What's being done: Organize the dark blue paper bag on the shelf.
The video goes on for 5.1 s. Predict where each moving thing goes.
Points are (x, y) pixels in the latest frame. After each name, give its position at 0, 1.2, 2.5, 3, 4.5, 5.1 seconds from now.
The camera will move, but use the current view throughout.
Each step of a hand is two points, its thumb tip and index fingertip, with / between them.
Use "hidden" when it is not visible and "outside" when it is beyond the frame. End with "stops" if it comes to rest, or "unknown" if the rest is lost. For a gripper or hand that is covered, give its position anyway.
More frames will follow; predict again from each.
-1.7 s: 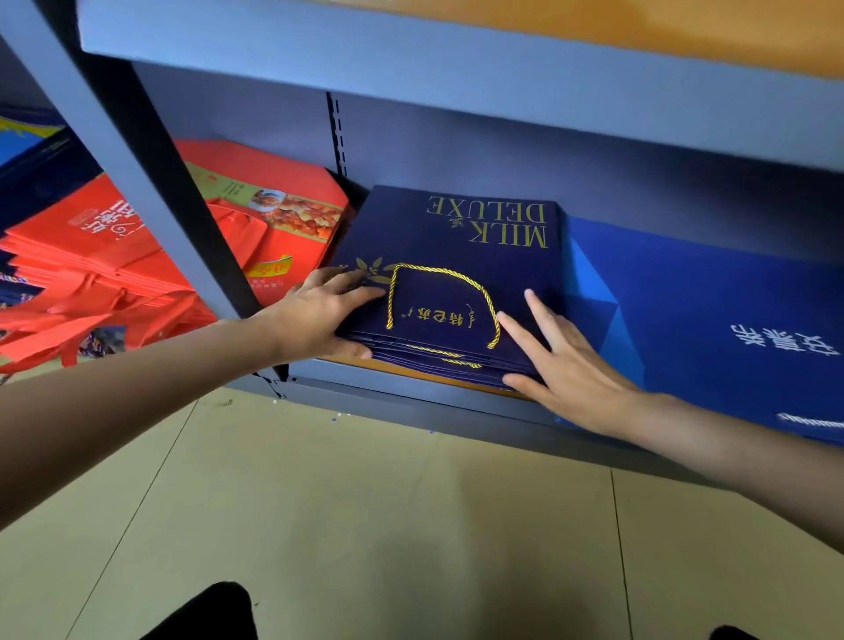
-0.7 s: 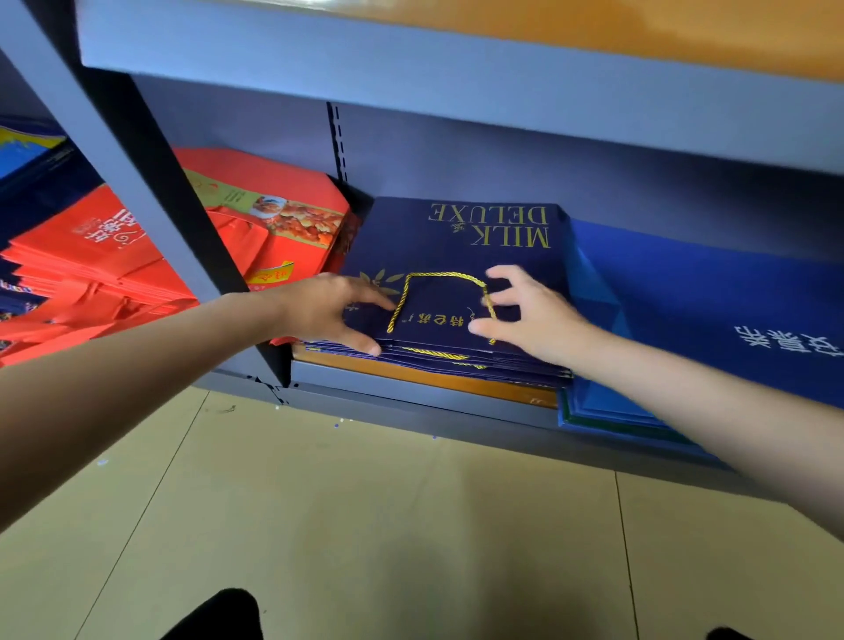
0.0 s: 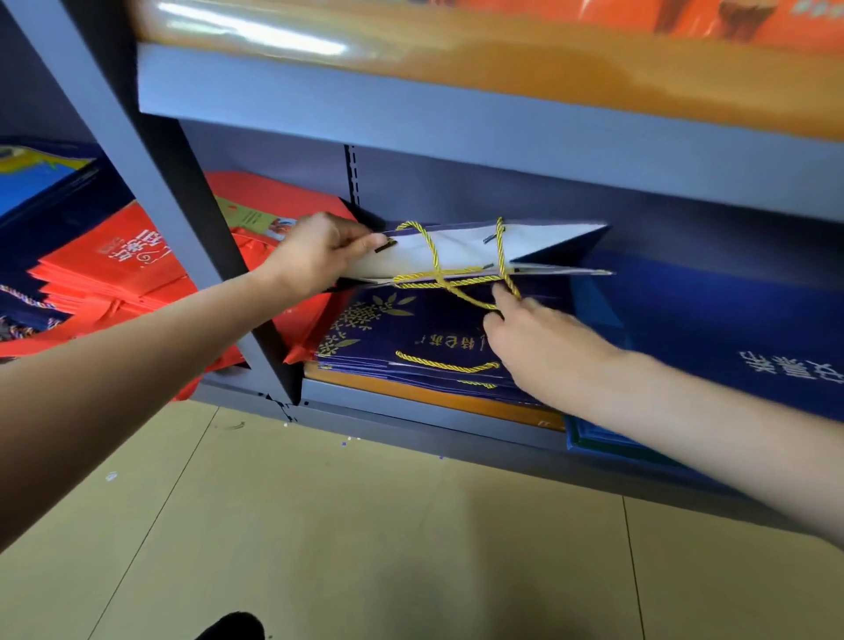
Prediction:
dark blue Milk Deluxe paper bag: (468, 251) (454, 275) (468, 292) (464, 299) (462, 292) (457, 297)
left hand: (383, 236)/(381, 250) (395, 257)/(421, 227) (402, 340)/(433, 305) (441, 379)/(442, 322) (525, 414)/(552, 340) (521, 411)/(557, 336)
right hand: (519, 335)/(487, 311) (489, 283)/(501, 254) (494, 369)/(469, 330) (473, 389)/(466, 336) (569, 405)/(549, 349) (598, 402)/(568, 349)

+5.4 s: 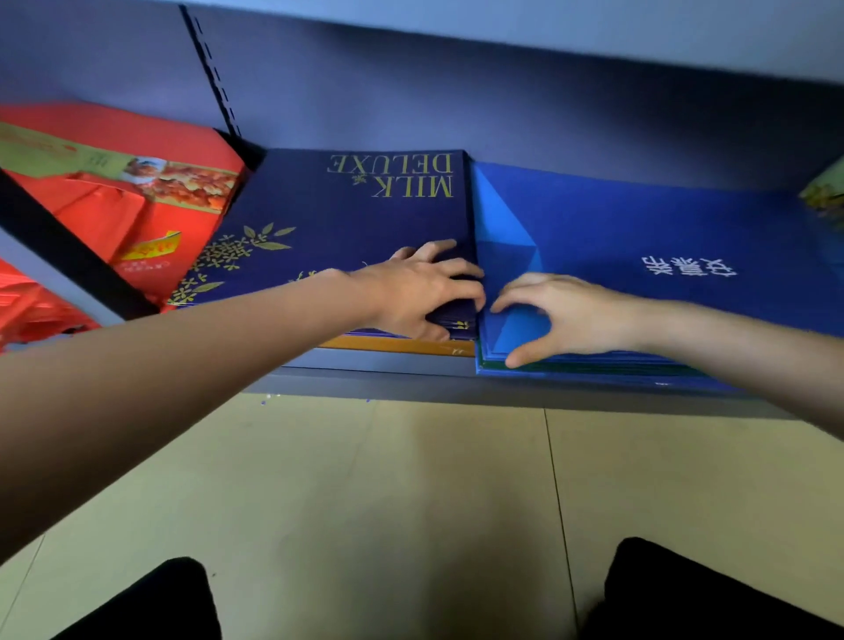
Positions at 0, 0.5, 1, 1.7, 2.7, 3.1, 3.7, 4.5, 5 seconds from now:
stack of dark blue paper bags: (363, 331) (369, 329) (356, 327) (360, 321) (350, 289) (350, 284) (352, 320) (330, 316) (324, 315)
left hand: (451, 333)/(482, 302) (466, 335)/(483, 314) (433, 330)/(475, 275) (430, 293)/(456, 250) (440, 324)/(455, 279) (440, 327)/(457, 279) (310, 333)/(329, 251) (249, 339)/(245, 234) (225, 332)/(263, 238)
right hand: (500, 358)/(485, 306) (496, 366)/(484, 303) (492, 349)/(483, 292) (460, 317)/(463, 245) (489, 321)/(485, 291) (465, 334)/(463, 287) (454, 340)/(441, 269) (366, 333)/(346, 258) (344, 335)/(323, 258)

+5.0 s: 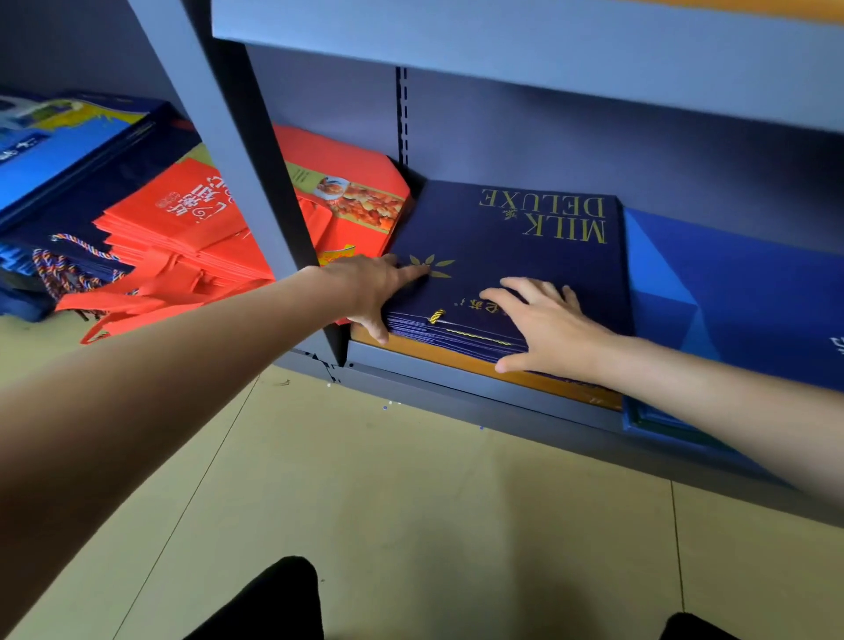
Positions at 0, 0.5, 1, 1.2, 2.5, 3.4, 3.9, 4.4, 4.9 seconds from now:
dark blue Milk Deluxe paper bag: (508, 260) (504, 266) (523, 238) (522, 239) (507, 263) (509, 264) (518, 265) (517, 263) (527, 266)
stack of dark blue paper bags: (468, 339) (498, 347) (516, 298) (515, 302) (493, 349) (504, 303) (508, 304) (507, 302) (512, 353)
left hand: (383, 339)/(427, 260) (470, 373)/(535, 289) (480, 318)/(559, 262) (480, 319)/(560, 267) (451, 354)/(493, 278) (590, 394)/(643, 307) (598, 400)/(632, 381) (619, 410)/(625, 380) (506, 371)/(545, 308)
right hand: (493, 363)/(482, 287) (619, 412)/(591, 301) (615, 337)/(589, 274) (619, 322)/(596, 276) (559, 380)/(546, 292) (609, 416)/(642, 307) (647, 450)/(659, 335) (647, 450)/(657, 340) (614, 396)/(619, 317)

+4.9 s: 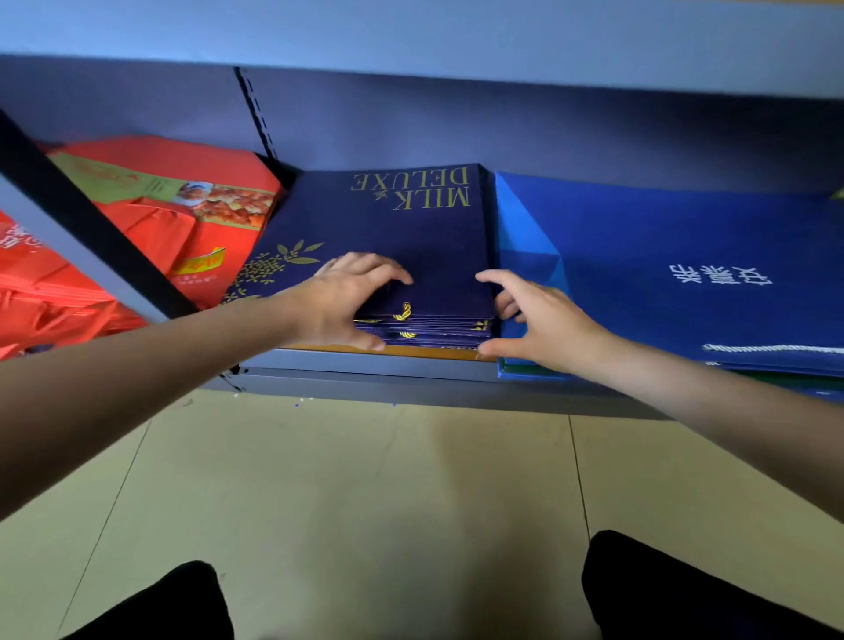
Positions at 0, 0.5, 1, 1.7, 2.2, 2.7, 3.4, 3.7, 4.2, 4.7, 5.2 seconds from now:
dark blue Milk Deluxe paper bag: (378, 241) (381, 243) (380, 242) (377, 244) (383, 246) (390, 244) (396, 245) (395, 242) (398, 246) (391, 241) (381, 226)
stack of dark blue paper bags: (382, 327) (389, 332) (388, 333) (387, 336) (356, 324) (357, 327) (360, 330) (362, 328) (349, 313) stops
left hand: (381, 345)/(410, 279) (393, 329)/(417, 281) (388, 328)/(411, 281) (400, 330)/(394, 267) (332, 260)/(275, 258) (321, 337)/(307, 256) (295, 342)/(304, 249) (303, 349)/(317, 252) (345, 345)/(373, 266) (289, 340)/(304, 291) outside
right hand: (475, 349)/(472, 275) (493, 328)/(476, 279) (481, 337)/(472, 279) (474, 337)/(472, 280) (415, 341)/(416, 257) (426, 335)/(431, 265) (441, 341)/(442, 266) (440, 347)/(434, 262) (445, 387)/(375, 301) (382, 316)/(377, 268) (42, 361)/outside

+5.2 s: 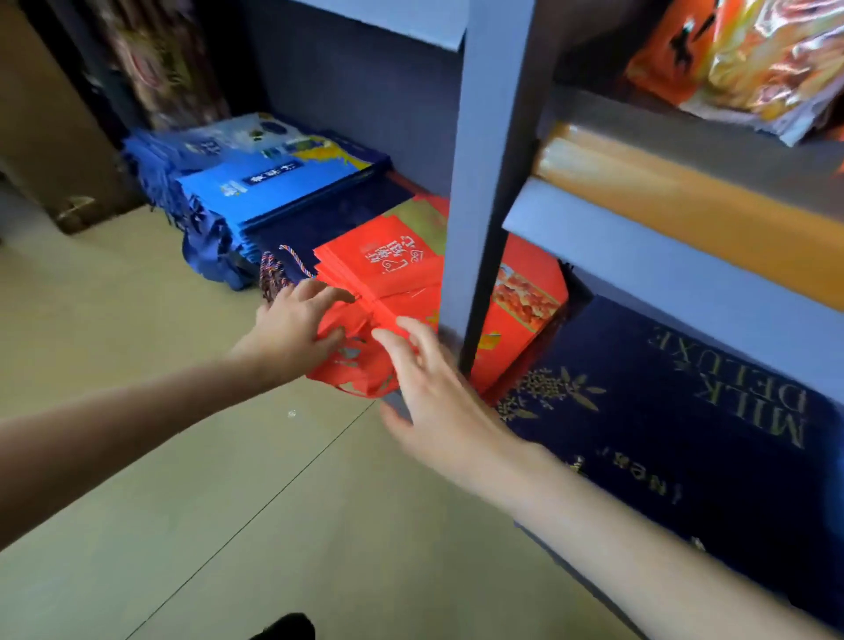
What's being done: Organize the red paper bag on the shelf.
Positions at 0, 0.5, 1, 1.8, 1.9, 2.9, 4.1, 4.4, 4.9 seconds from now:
stack of red tote bags: (435, 284) (429, 271) (448, 283) (446, 276) (435, 281) (457, 303) (453, 299) (457, 294) (456, 291)
left hand: (345, 321)/(345, 294) (331, 291)/(320, 234) (338, 301)/(355, 251) (325, 302)/(376, 252) (311, 307)/(368, 255) (345, 323)/(378, 276) (339, 311)/(369, 282) (338, 311)/(367, 286) (337, 313)/(378, 249)
right hand: (386, 397)/(377, 328) (341, 284)/(379, 259) (367, 247)/(381, 227) (361, 242)/(379, 229) (342, 267)/(365, 247) (369, 345)/(409, 304) (363, 347)/(399, 305) (360, 344)/(395, 305) (360, 344)/(397, 279)

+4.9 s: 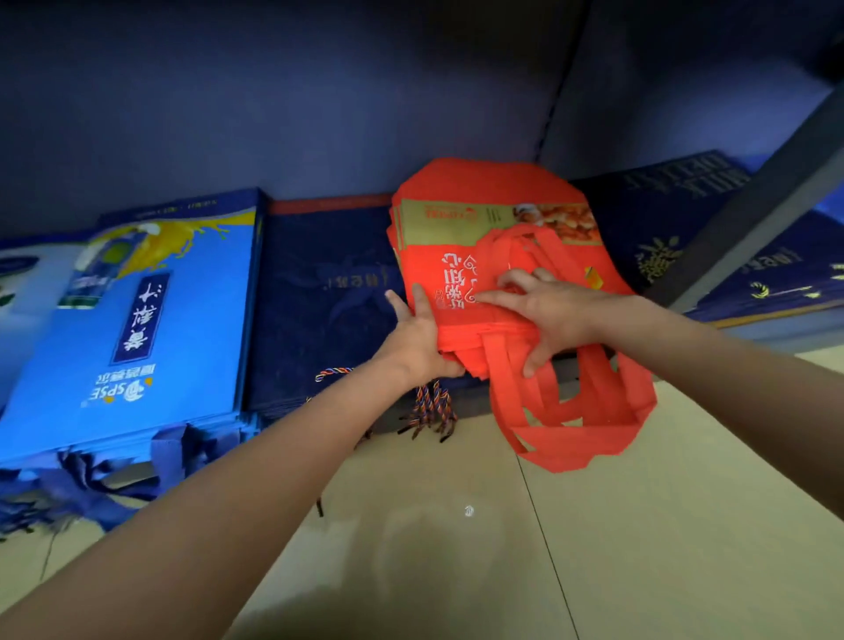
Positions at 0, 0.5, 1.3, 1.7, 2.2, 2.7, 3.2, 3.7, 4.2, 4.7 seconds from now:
stack of red tote bags: (504, 261) (499, 264) (490, 268) (496, 270) (497, 270) (494, 248) (389, 293) (410, 287) (424, 286) (421, 292)
left hand: (463, 375)/(418, 283) (493, 353)/(438, 266) (461, 369)/(415, 262) (465, 372)/(414, 278) (443, 265)/(462, 276) (443, 273)/(424, 236) (313, 332)/(300, 299) (326, 393)/(305, 281) (318, 387)/(317, 274) (296, 380)/(313, 268)
right hand: (523, 376)/(472, 293) (554, 321)/(533, 277) (463, 339)/(443, 263) (493, 368)/(455, 283) (479, 374)/(458, 269) (466, 344)/(478, 257) (435, 332)/(447, 263) (512, 391)/(513, 285) (516, 398)/(517, 287) (536, 402)/(518, 292)

